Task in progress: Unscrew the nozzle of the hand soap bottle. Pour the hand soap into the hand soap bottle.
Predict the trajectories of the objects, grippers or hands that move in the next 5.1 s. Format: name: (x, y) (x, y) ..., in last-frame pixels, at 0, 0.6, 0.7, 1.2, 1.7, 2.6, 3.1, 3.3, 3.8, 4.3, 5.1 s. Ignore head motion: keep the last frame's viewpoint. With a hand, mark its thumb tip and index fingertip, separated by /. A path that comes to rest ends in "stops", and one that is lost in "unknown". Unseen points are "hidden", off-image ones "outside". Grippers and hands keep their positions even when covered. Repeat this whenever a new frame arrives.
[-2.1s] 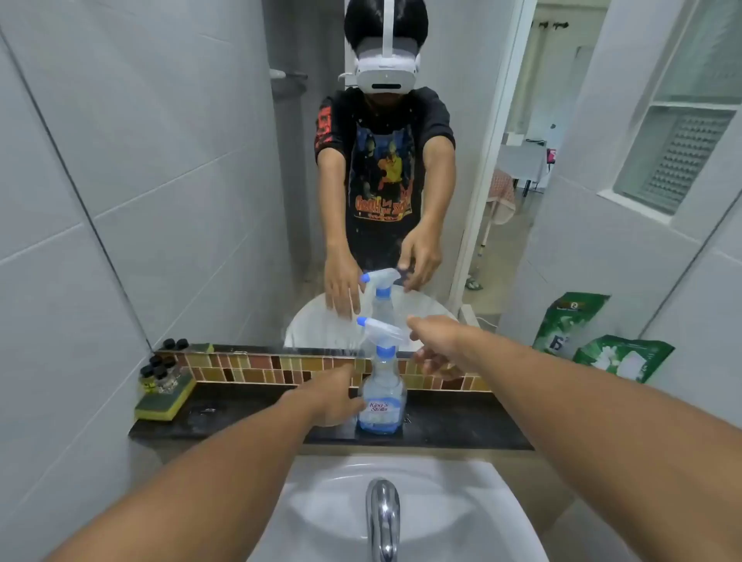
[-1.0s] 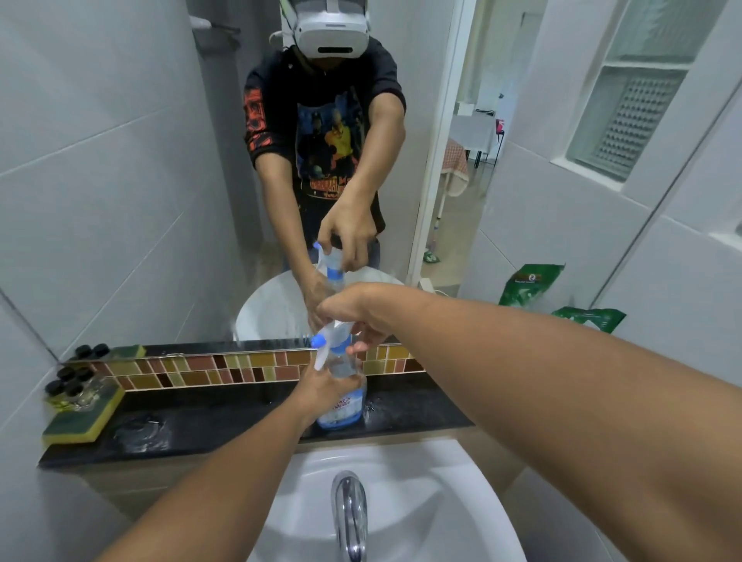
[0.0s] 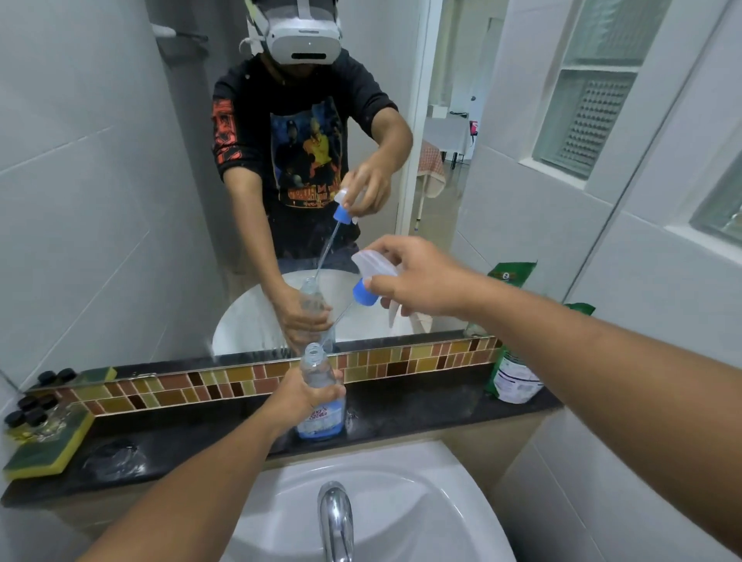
white and blue spray nozzle: (374, 275) (470, 330) (456, 352) (389, 395) (395, 403) stops
green soap refill pouch: (531, 359) (531, 359) (531, 359) (531, 359) (531, 359) (531, 359) (531, 359) (531, 359) (547, 346) (537, 351) (437, 352)
left hand: (348, 392)/(339, 381) (347, 391)/(339, 377) (347, 390)/(338, 376) (347, 395)/(334, 381) (349, 404)/(331, 378) (293, 477)/(286, 471) (423, 434)/(410, 415) (464, 422)/(460, 417) (505, 389)/(484, 363) (499, 376)/(489, 367) (422, 374)/(429, 388)
right hand: (368, 277)/(361, 259) (472, 322)/(469, 323) (457, 346)/(456, 350) (394, 387)/(395, 399) (401, 419)/(407, 410) (464, 441)/(465, 424) (558, 441)/(564, 418) (565, 427)/(568, 416) (529, 398)/(542, 371) (523, 381)/(522, 369) (451, 372)/(451, 366)

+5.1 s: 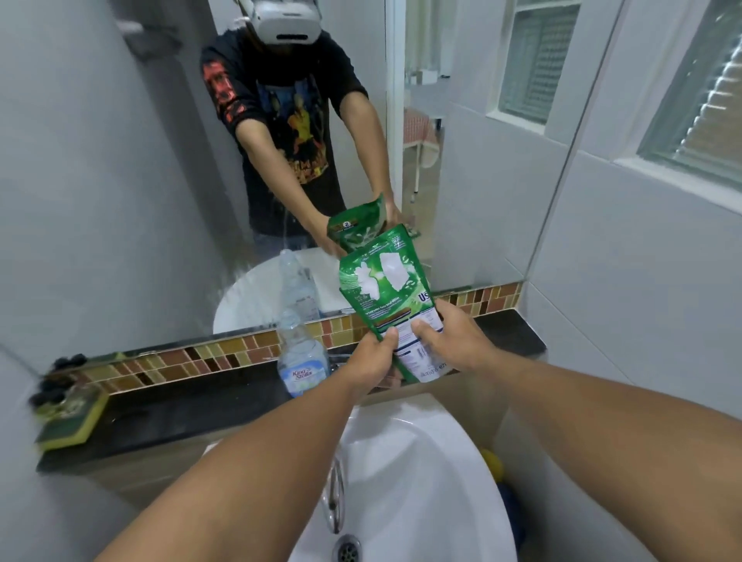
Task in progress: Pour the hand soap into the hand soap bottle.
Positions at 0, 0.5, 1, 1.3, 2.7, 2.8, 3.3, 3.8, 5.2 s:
green soap refill pouch: (393, 301) (357, 302) (342, 303) (339, 303) (340, 296) (340, 296) (336, 293) (334, 290) (354, 305)
left hand: (393, 328)/(401, 340) (364, 324)/(379, 342) (356, 325)/(383, 347) (354, 322)/(381, 343) (357, 314)/(388, 333) (356, 313)/(388, 333) (357, 310)/(387, 330) (358, 307)/(386, 327) (362, 329)/(369, 337)
right hand: (415, 321)/(417, 317) (379, 311)/(389, 306) (367, 303)/(377, 296) (362, 298)/(370, 296) (359, 291)/(362, 284) (359, 290)/(361, 283) (354, 287)/(357, 279) (353, 282)/(355, 276) (385, 313)/(386, 314)

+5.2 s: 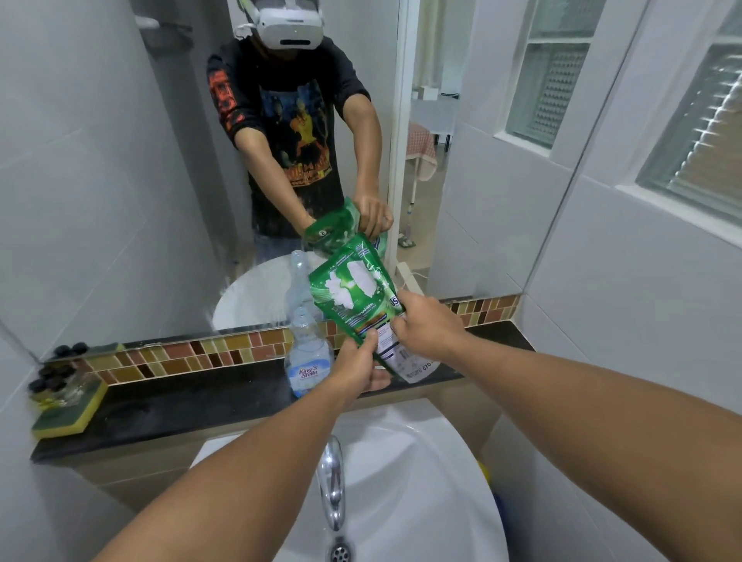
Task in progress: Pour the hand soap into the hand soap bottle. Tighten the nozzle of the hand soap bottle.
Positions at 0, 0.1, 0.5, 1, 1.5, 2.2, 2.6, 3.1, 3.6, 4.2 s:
white and blue spray nozzle: (381, 366) (381, 366) (381, 366) (381, 366) (381, 366) (381, 366) (381, 366) (375, 360) (376, 363) (402, 371)
green soap refill pouch: (369, 306) (382, 309) (461, 320) (508, 305) (513, 308) (505, 316) stops
left hand: (371, 330)/(377, 338) (378, 332)/(377, 337) (440, 334)/(434, 329) (481, 320)/(476, 313) (476, 330)/(468, 327) (397, 375)/(390, 375) (319, 386)/(314, 391) (312, 365)/(293, 349) (330, 347)/(320, 336) (334, 347)/(322, 340)
right hand: (397, 315)/(398, 316) (408, 323)/(405, 321) (471, 340)/(467, 336) (511, 325)/(508, 318) (512, 340)/(515, 332) (447, 380)/(454, 369) (380, 379)/(386, 363) (369, 360)/(370, 350) (372, 362)/(369, 346) (391, 377)/(394, 361)

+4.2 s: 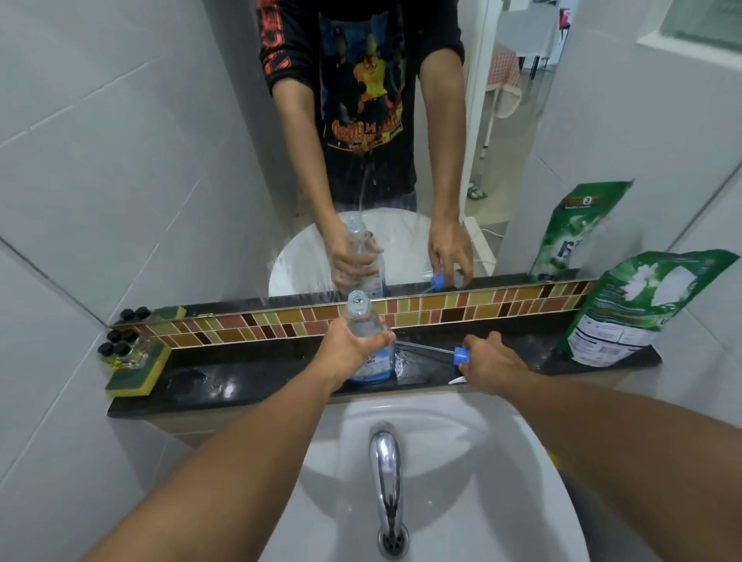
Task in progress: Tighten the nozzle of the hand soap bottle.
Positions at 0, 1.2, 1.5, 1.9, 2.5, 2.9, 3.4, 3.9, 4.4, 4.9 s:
white and blue spray nozzle: (471, 358) (541, 329) (542, 319) (555, 299) (429, 208) (374, 261) (364, 285) (363, 288) (346, 286) (354, 270)
left hand: (395, 336)/(381, 325) (394, 334)/(385, 321) (393, 333)/(383, 320) (394, 333)/(382, 321) (394, 335)/(382, 321) (394, 334)/(380, 321) (393, 339)/(381, 321) (394, 336)/(382, 326) (394, 336)/(380, 323) (368, 331)/(377, 323)
right hand: (460, 369)/(464, 349) (520, 340)/(529, 309) (519, 331)/(527, 301) (533, 313)/(533, 285) (431, 230)/(394, 205) (377, 279)/(340, 255) (361, 296)/(339, 288) (378, 294)/(333, 293) (352, 309)/(362, 282) (354, 285)/(357, 290)

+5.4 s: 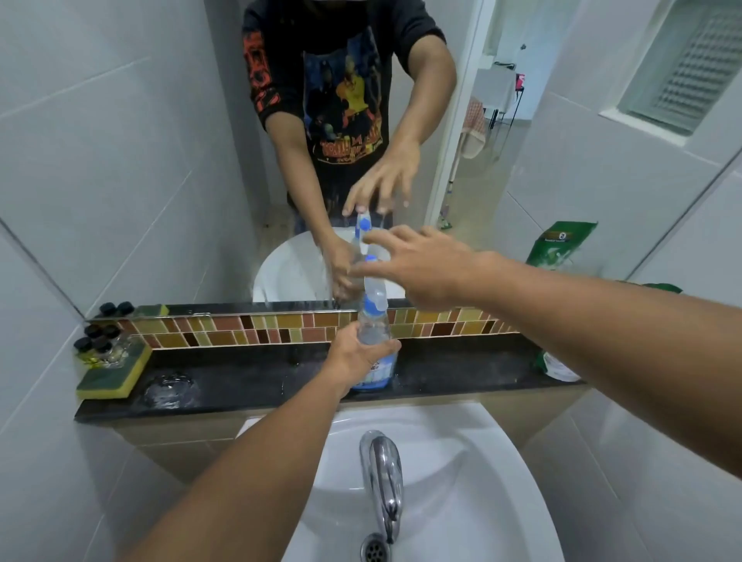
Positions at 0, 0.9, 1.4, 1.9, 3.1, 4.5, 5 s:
white and blue spray nozzle: (374, 284) (372, 288) (380, 290) (364, 290) (373, 286) (366, 298) (362, 295)
right hand: (409, 290)/(356, 264) (361, 300)/(374, 291) (407, 283)/(360, 260) (367, 318)/(378, 293) (375, 313)/(355, 293) (365, 319)/(385, 297) (340, 310)/(378, 295)

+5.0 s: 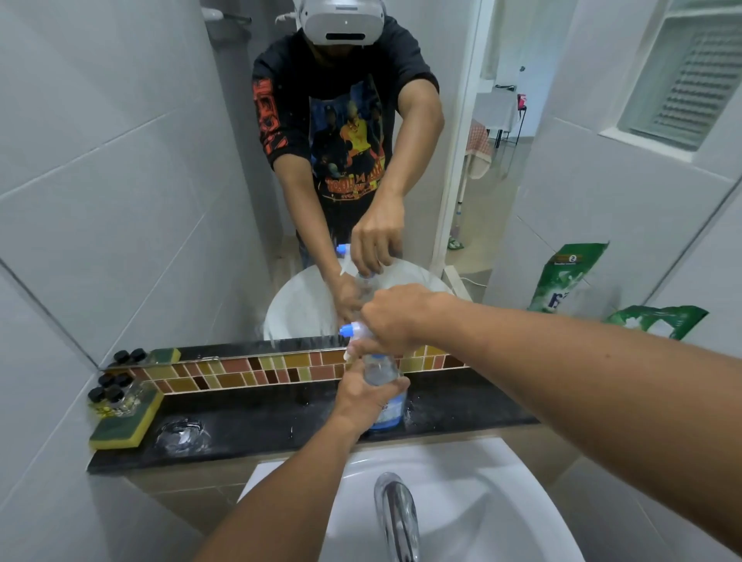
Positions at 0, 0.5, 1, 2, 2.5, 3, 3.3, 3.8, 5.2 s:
clear plastic bottle with blue label: (383, 392) (380, 392) (380, 392) (382, 391) (381, 389) (381, 389) (382, 390) (378, 398) (165, 415)
white and blue spray nozzle: (365, 334) (371, 322) (377, 330) (373, 331) (373, 329) (375, 330) (381, 335) (372, 336) (156, 352)
left hand: (411, 377)/(388, 363) (407, 384)/(389, 363) (405, 375)/(386, 364) (409, 369)/(385, 366) (409, 365)/(381, 362) (412, 365)/(384, 362) (409, 368)/(381, 359) (378, 426)/(368, 391) (150, 438)/(151, 395)
right hand: (343, 350)/(382, 333) (372, 329)/(370, 315) (387, 341)/(348, 318) (363, 333)/(389, 324) (362, 332)/(389, 323) (362, 326)/(393, 326) (429, 344)/(432, 355) (391, 419)/(386, 381) (163, 438)/(175, 401)

